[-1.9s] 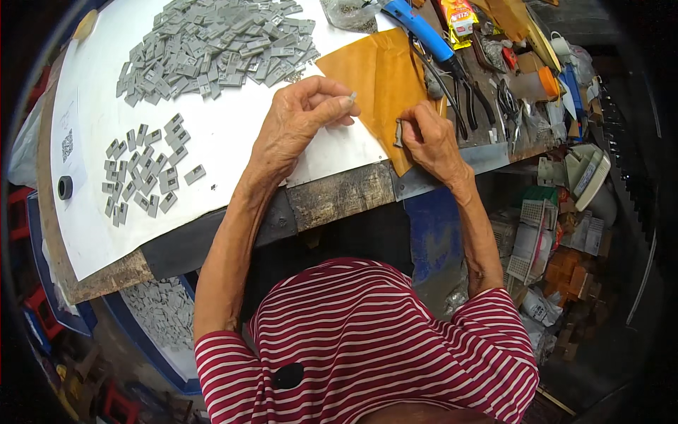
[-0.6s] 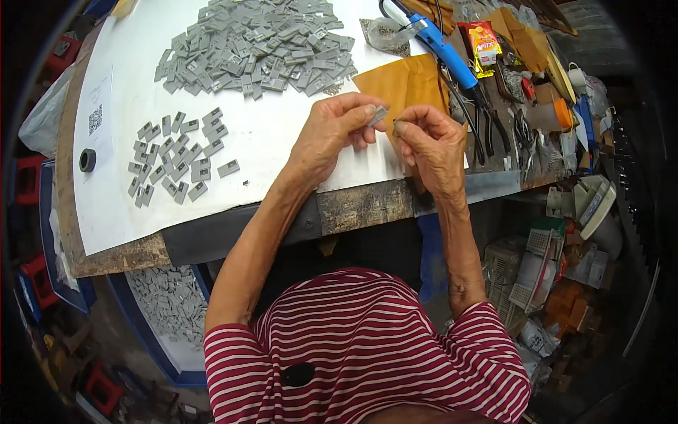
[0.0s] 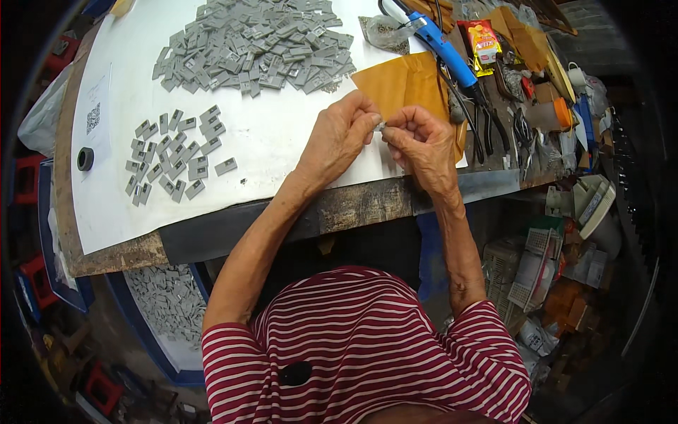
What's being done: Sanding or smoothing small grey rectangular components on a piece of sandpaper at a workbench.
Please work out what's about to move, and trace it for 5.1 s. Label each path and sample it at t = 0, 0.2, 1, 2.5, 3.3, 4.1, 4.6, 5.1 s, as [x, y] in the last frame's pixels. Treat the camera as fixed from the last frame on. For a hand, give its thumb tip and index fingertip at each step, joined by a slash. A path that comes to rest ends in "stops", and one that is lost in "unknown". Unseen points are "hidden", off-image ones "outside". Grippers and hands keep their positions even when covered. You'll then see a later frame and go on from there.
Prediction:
small grey rectangular piece: [380, 126] [379, 130] [379, 136] [269, 125] hidden hidden [225, 146] [225, 146]
small grey rectangular piece: hidden hidden hidden hidden hidden hidden [344, 83] [352, 101]
left hand: [375, 117]/[373, 122] [376, 119]/[375, 126] [379, 120]/[381, 127] [269, 129]/[263, 121] [240, 107]/[232, 101] [251, 84]/[247, 84] [341, 87]/[343, 74] [353, 109]/[352, 92]
right hand: [386, 131]/[389, 126] [385, 133]/[389, 130] [386, 133]/[385, 133] [407, 123]/[396, 121] [412, 136]/[404, 133] [430, 139]/[422, 138] [435, 142]/[434, 138] [427, 142]/[429, 137]

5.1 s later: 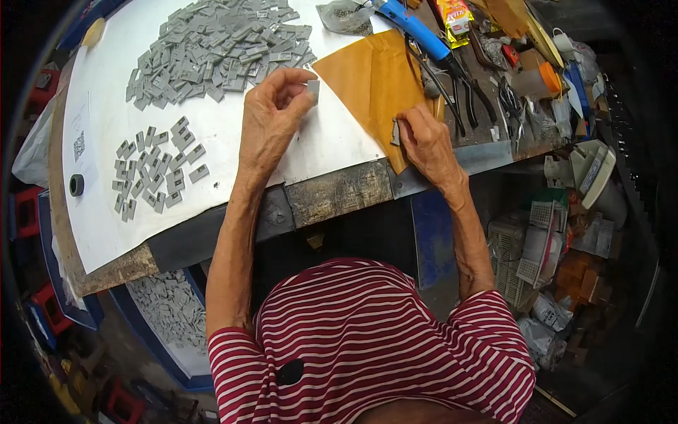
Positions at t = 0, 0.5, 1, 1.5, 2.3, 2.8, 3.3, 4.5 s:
small grey rectangular piece: [312, 90] [319, 96] [330, 108] [336, 107] [342, 112] stops
tiny metal clip: hidden hidden [404, 116] [375, 107] [353, 112] [349, 112] stops
left hand: [313, 98]/[312, 81] [320, 103]/[319, 89] [331, 111]/[332, 96] [339, 112]/[335, 100] [343, 119]/[340, 106] stops
right hand: [403, 121]/[404, 116] [406, 122]/[406, 118] [412, 120]/[413, 118] [383, 104]/[379, 110] [359, 110]/[359, 111] [355, 109]/[357, 110] stops

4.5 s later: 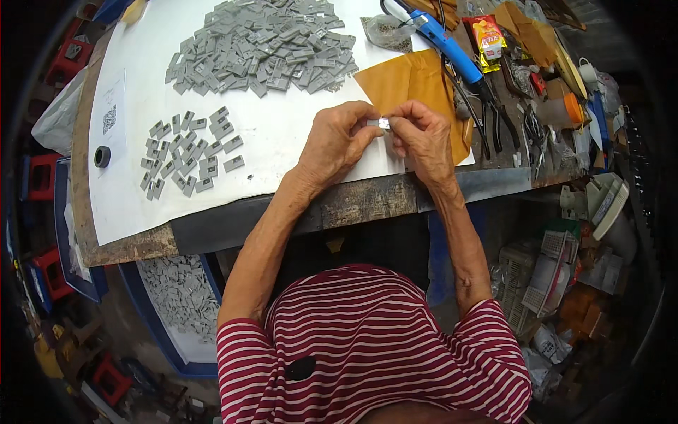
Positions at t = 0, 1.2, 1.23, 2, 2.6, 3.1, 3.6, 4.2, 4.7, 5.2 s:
small grey rectangular piece: [378, 124] [373, 119] [372, 119] [209, 102] [204, 107] hidden hidden [204, 108] stops
left hand: [377, 133]/[374, 118] [371, 126]/[368, 113] [371, 126]/[368, 112] [212, 107]/[204, 98] [203, 112]/[202, 102] [222, 88]/[220, 78] [222, 89]/[230, 72] [266, 94]/[271, 84] [279, 98]/[284, 81] [298, 102]/[297, 94]
right hand: [391, 118]/[388, 120] [389, 114]/[383, 113] [390, 114]/[384, 112] [414, 131]/[406, 127] [416, 140]/[410, 137] [429, 157]/[424, 151] [427, 160]/[421, 156] [426, 160]/[421, 155] [440, 158]/[434, 154] [442, 138]/[441, 135]

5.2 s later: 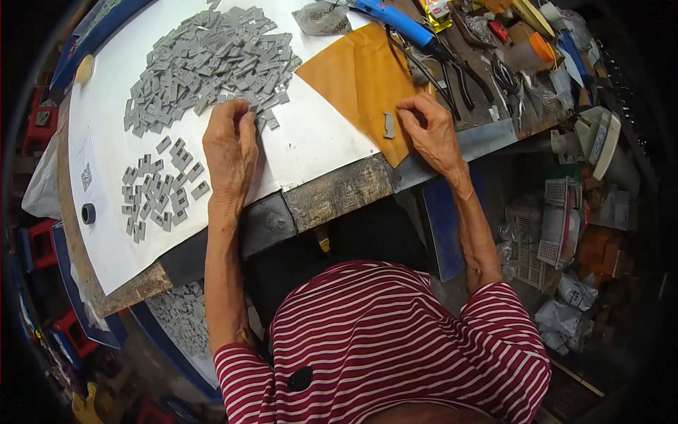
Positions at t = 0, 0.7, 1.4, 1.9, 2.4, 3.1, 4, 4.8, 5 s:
small grey rectangular piece: [252, 108] [254, 108] [255, 106] [256, 107] [296, 150] [320, 153] [304, 145] stops
tiny metal clip: hidden hidden hidden [389, 110] [327, 146] [327, 149] [312, 146] [316, 152] [320, 149]
left hand: [247, 114]/[244, 106] [250, 116]/[248, 108] [250, 114]/[251, 108] [253, 113]/[256, 107] [295, 158]/[299, 147] [319, 158]/[326, 144] [294, 141]/[298, 143] [299, 148]/[302, 141] [297, 152]/[297, 139]
right hand: [404, 110]/[402, 107] [397, 115]/[394, 109] [403, 103]/[406, 106] [395, 106]/[391, 111] [330, 142]/[328, 143] [333, 146]/[328, 144] [317, 144]/[317, 139] [323, 153]/[319, 146] [327, 150]/[323, 140]

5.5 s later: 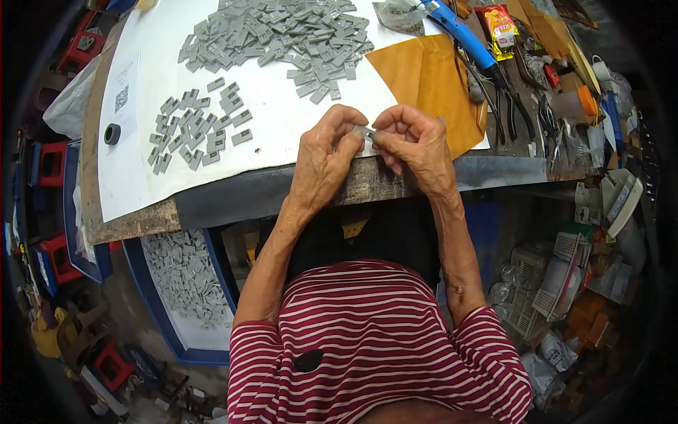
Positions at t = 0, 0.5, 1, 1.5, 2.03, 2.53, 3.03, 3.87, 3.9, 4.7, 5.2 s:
small grey rectangular piece: [363, 132] [364, 135] [367, 140] [368, 137] [356, 133] [307, 101] [259, 83] hidden hidden [249, 86] [249, 86]
small grey rectangular piece: hidden hidden hidden hidden hidden hidden hidden hidden hidden [319, 95] [336, 125]
left hand: [360, 133]/[363, 124] [358, 133]/[363, 129] [359, 140]/[366, 135] [360, 137]/[367, 133] [353, 140]/[353, 123] [303, 115]/[296, 106] [259, 90]/[252, 85] [268, 62]/[263, 56] [268, 62]/[262, 56] [327, 106]/[322, 85] [342, 131]/[335, 115]
right hand: [377, 135]/[377, 126] [375, 135]/[372, 129] [378, 141]/[378, 137] [378, 136]/[378, 135] [369, 126]/[365, 127] [342, 98]/[329, 100] [392, 131]/[383, 125] [444, 157]/[437, 150] [445, 157]/[438, 149] [451, 121]/[450, 116] [448, 123]/[448, 119]

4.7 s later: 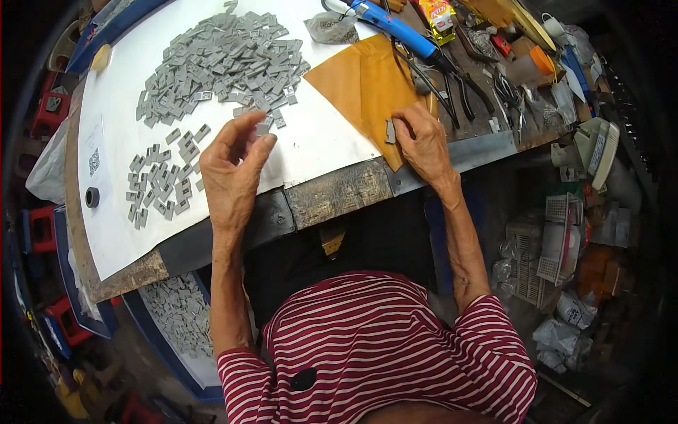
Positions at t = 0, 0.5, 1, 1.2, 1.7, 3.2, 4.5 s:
small grey rectangular piece: [262, 129] [284, 154] [304, 163] [311, 163] [324, 161] [326, 167] [284, 154]
tiny metal clip: hidden hidden hidden [403, 111] [387, 126] [332, 164] hidden
left hand: [271, 138]/[263, 119] [290, 158]/[282, 144] [305, 163]/[298, 157] [310, 161]/[305, 151] [318, 162]/[322, 149] [323, 171]/[325, 160] [279, 163]/[273, 149]
right hand: [401, 119]/[399, 114] [399, 121]/[398, 118] [401, 120]/[402, 116] [407, 112]/[408, 117] [394, 121]/[391, 128] [338, 163]/[334, 161] [299, 140]/[298, 146]

